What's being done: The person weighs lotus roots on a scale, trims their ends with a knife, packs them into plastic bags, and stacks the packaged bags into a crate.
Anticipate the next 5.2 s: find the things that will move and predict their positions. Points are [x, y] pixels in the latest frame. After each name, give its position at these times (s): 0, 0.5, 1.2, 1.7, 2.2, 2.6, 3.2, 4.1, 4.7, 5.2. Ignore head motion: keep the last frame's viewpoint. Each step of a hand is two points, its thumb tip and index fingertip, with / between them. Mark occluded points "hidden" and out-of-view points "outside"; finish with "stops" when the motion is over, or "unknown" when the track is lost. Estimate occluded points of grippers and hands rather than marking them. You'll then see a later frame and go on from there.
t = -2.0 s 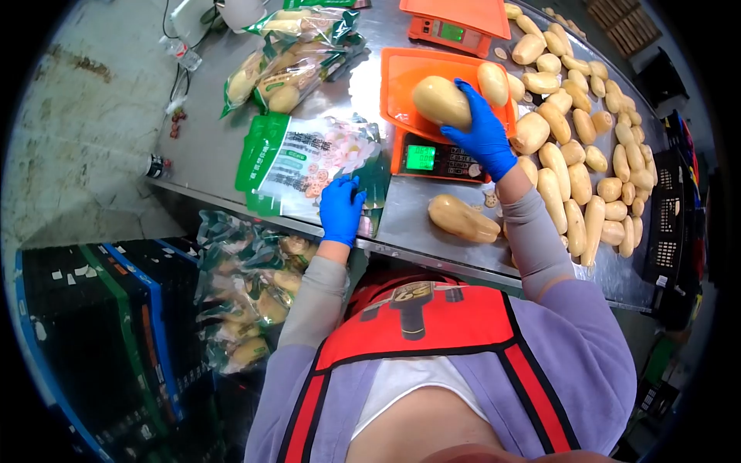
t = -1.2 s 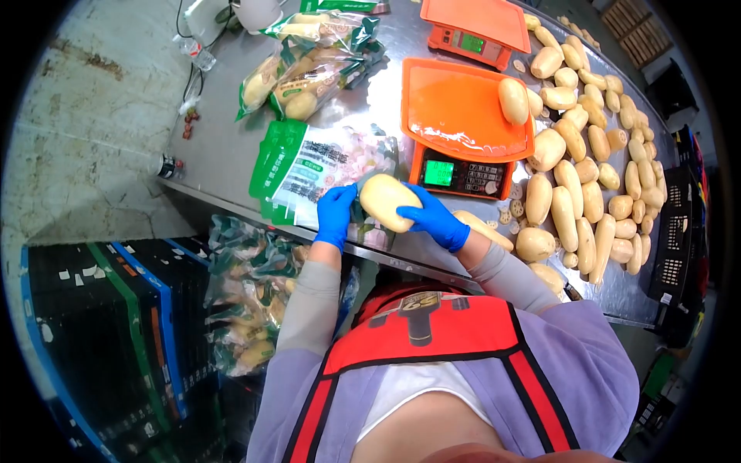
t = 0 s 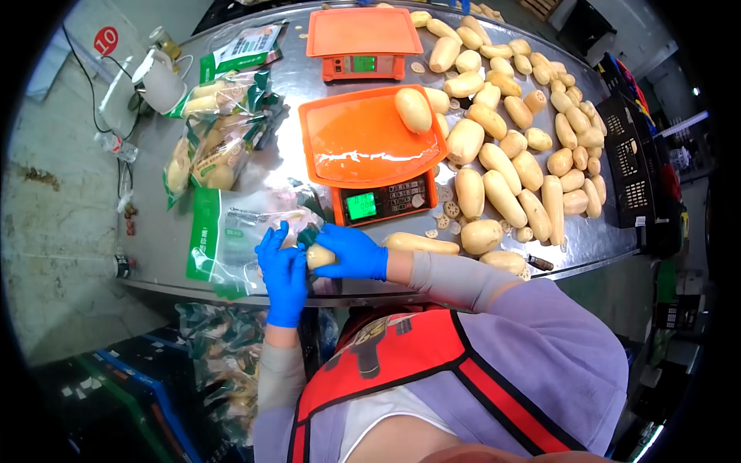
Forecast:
plump oval lotus root: [315, 256] [308, 242] [275, 229] [243, 241] [229, 238] [226, 234] [226, 234] [226, 234] [190, 221] [249, 386]
slender pale lotus root: [413, 110] [413, 110] [413, 110] [413, 110] [413, 110] [413, 110] [384, 146] [257, 250] [187, 289] [260, 405]
green and clear printed plastic bag: [257, 237] [254, 233] [260, 231] [266, 236] [256, 239] [262, 241] [258, 244] [252, 241] [177, 288] [248, 403]
left hand: [304, 255]/[301, 253] [298, 253]/[295, 253] [278, 265]/[283, 266] [300, 272]/[305, 275] [300, 277]/[303, 282] [295, 282]/[299, 288] [287, 286]/[296, 289] [288, 282]/[295, 280] [165, 338]/[172, 331] [238, 438]/[242, 433]
right hand: [319, 268]/[318, 244] [306, 237]/[297, 226] [291, 237]/[287, 238] [270, 249]/[268, 244] [277, 255]/[279, 247] [323, 261]/[324, 255] [405, 141]/[384, 147] [280, 267]/[280, 264] [248, 266]/[231, 260] [307, 308]/[291, 299]

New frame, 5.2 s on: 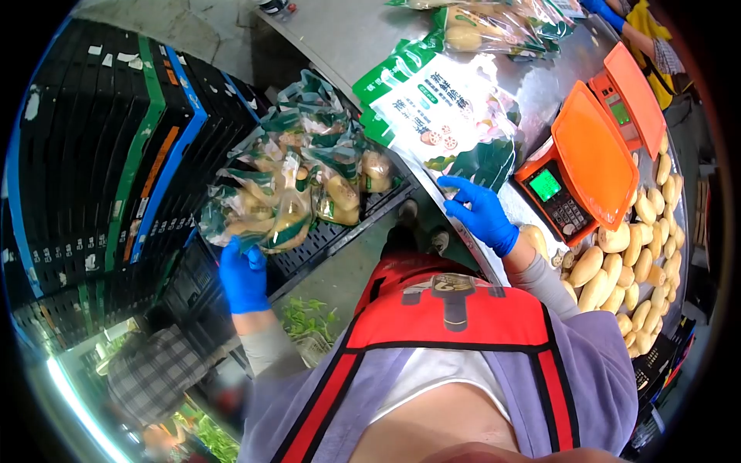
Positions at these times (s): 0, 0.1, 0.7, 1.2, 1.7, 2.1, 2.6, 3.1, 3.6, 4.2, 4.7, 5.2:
green and clear printed plastic bag: [281, 214] [287, 218] [309, 218] hidden hidden hidden hidden hidden hidden hidden hidden hidden
thick lotus root with cut end: [656, 275] [656, 275] [656, 275] [656, 275] [656, 275] [656, 275] [657, 284] [628, 171] [617, 169] stops
left hand: [231, 235]/[240, 234] [247, 233]/[254, 239] [282, 151]/[285, 158] [485, 165]/[484, 147] stops
right hand: [450, 201]/[446, 179] [445, 204]/[439, 187] [476, 213]/[475, 206] [593, 261]/[616, 256] [637, 268]/[648, 272] [641, 265]/[648, 270] [658, 286]/[660, 284] [615, 181]/[641, 172] [623, 222]/[638, 217] [621, 297]/[625, 293] [628, 284]/[629, 280] [630, 276]/[635, 276]

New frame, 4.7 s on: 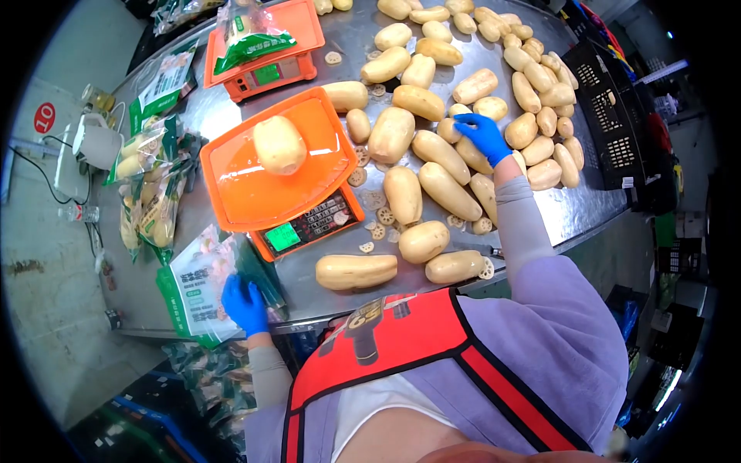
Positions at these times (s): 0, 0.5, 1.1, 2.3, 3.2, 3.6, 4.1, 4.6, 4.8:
short pale lotus root: [537, 76] [537, 76] [537, 76] [537, 76] [537, 76] [527, 67] [504, 67] [336, 126] [318, 124]
left hand: [250, 285]/[237, 277] [250, 285]/[237, 277] [250, 286]/[236, 278] [249, 286]/[240, 281] [301, 290]/[277, 281] [309, 320]/[289, 314] [308, 313]/[292, 308] [265, 306]/[246, 301] [246, 319]/[230, 314]
right hand: [463, 123]/[461, 117] [462, 108]/[467, 97] [406, 77]/[419, 58] [524, 250]/[522, 248] [551, 113]/[558, 101] [524, 78]/[531, 62] [503, 77]/[508, 62] [341, 146]/[355, 104] [315, 141]/[337, 102]

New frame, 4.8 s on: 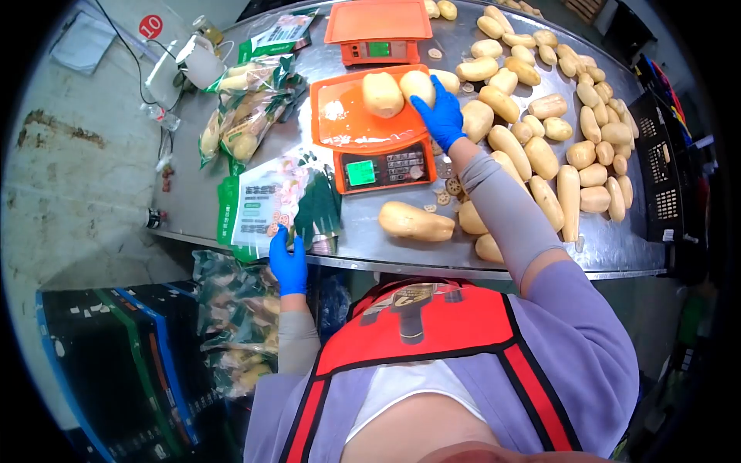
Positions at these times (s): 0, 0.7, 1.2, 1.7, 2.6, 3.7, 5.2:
thick lotus root with cut end: [382, 94] [382, 94] [355, 94] [328, 125] [305, 210] [264, 213] [241, 208]
left hand: [297, 239]/[283, 229] [303, 224]/[288, 213] [311, 226]/[299, 216] [293, 218]/[292, 219] [298, 211]/[297, 210] [272, 238]/[287, 241] [307, 231]/[314, 231]
right hand: [414, 99]/[437, 78] [416, 78]/[427, 66] [349, 104]/[366, 73] [333, 127]/[326, 117] [312, 221]/[307, 201] [287, 204]/[282, 204] [282, 230]/[288, 226]

